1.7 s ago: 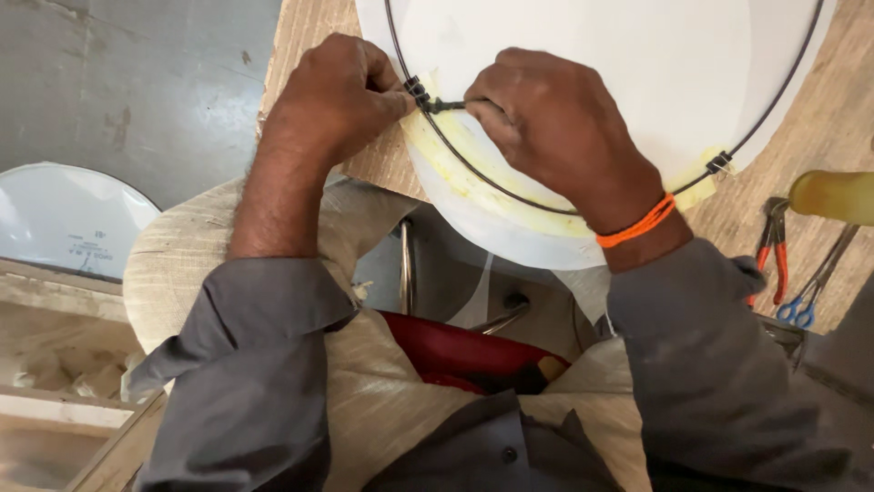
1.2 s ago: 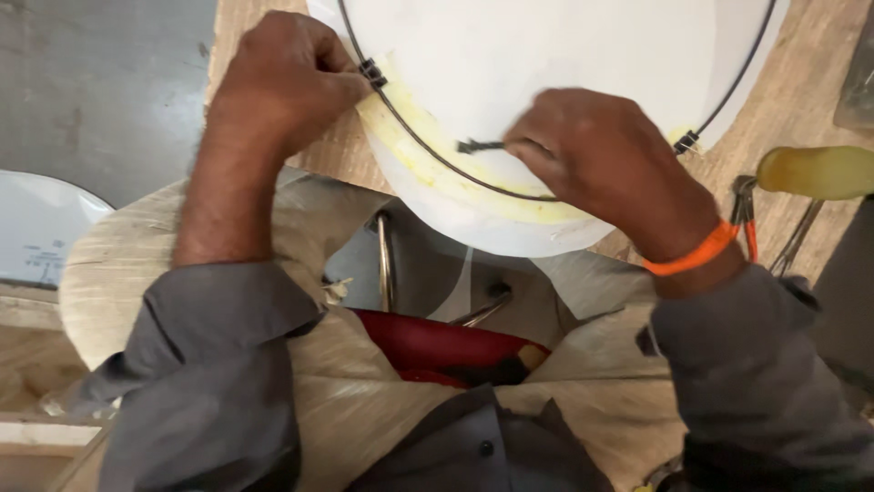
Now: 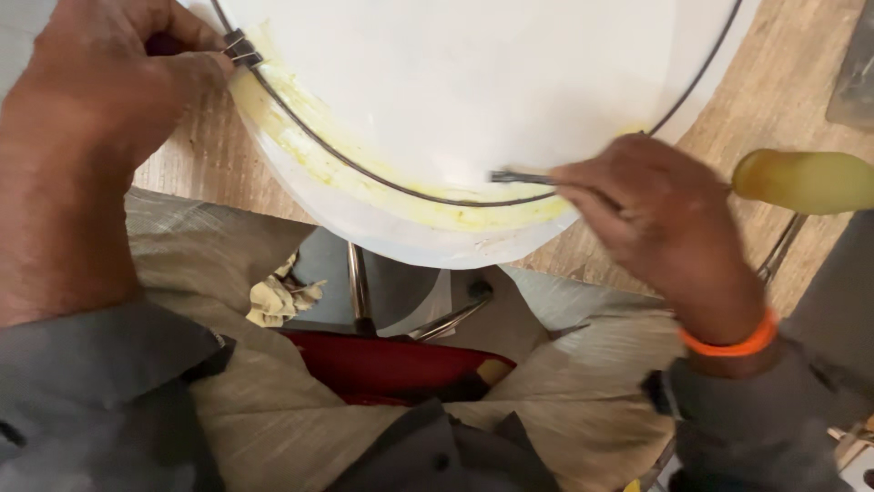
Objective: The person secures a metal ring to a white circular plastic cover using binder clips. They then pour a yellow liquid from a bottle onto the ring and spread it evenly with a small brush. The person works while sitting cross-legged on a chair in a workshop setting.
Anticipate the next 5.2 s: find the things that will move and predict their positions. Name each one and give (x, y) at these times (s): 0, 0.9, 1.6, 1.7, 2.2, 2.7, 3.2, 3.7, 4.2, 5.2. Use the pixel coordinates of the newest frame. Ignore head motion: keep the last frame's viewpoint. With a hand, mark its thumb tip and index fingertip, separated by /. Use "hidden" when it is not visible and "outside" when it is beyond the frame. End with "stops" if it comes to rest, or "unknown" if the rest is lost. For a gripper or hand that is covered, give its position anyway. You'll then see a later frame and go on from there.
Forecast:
small black brush: (524, 178) (501, 225) (645, 180) (632, 190) (685, 216) (688, 210) (615, 227) (490, 248) (458, 227) (502, 200)
white plastic cover with clipped metal ring: (464, 55) (434, 45) (426, 48) (428, 52) outside outside outside outside outside outside
left hand: (219, 63)/(210, 55) (214, 55)/(206, 44) (212, 69)/(203, 63) (214, 74)/(207, 68) (371, 205)/(361, 206) (420, 196)/(420, 212) (301, 90)/(318, 74) outside outside outside
right hand: (557, 196)/(562, 184) (529, 242)/(531, 225) (661, 208)/(665, 195) (667, 210)/(672, 200) (664, 243)/(690, 222) (675, 241)/(683, 225) (596, 263)/(603, 239) (488, 253)/(492, 241) (459, 241)/(460, 233) (501, 228)/(502, 219)

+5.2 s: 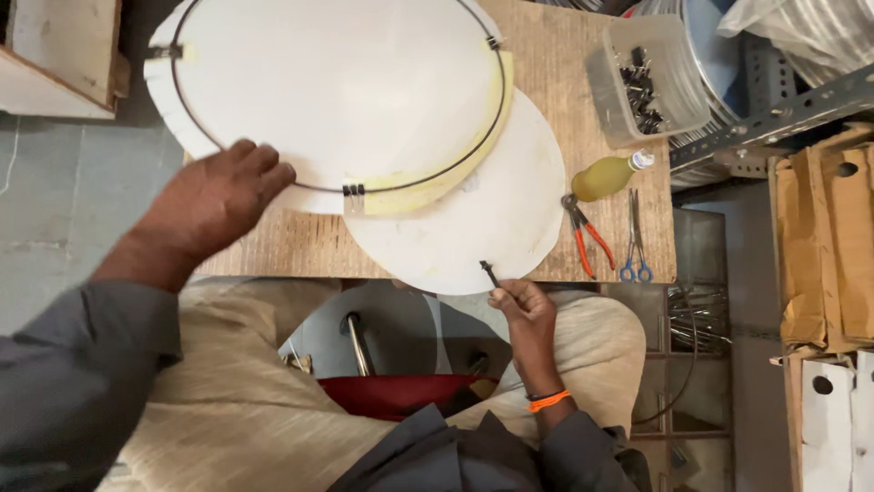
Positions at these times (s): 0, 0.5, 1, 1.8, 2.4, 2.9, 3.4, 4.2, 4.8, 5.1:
small black brush: (490, 275) (451, 268) (572, 239) (588, 216) (531, 215) (607, 226) (615, 217) (596, 209) stops
white plastic cover with clipped metal ring: (335, 75) (354, 78) (351, 61) (356, 86) (368, 84) (398, 102) (338, 99) (348, 99) (395, 98) (385, 95)
smaller white round sheet: (481, 232) (481, 232) (481, 232) (481, 232) (481, 232) (481, 232) (490, 227) (504, 218) (337, 253) (363, 264)
left hand: (260, 193)/(287, 171) (323, 211)/(323, 203) (337, 211)/(334, 221) (358, 243)/(365, 235) (243, 209)/(234, 190) (259, 160)/(247, 147) (202, 164)/(199, 167) (206, 142)/(207, 149) (269, 154)/(269, 165) (264, 165)/(265, 174)
right hand: (495, 295)/(495, 289) (457, 286)/(458, 282) (556, 254)/(561, 250) (595, 243)/(600, 235) (555, 238)/(556, 233) (623, 243)/(620, 235) (629, 239)/(631, 232) (462, 282)/(459, 262) (357, 300)/(344, 283) (450, 277)/(457, 266)

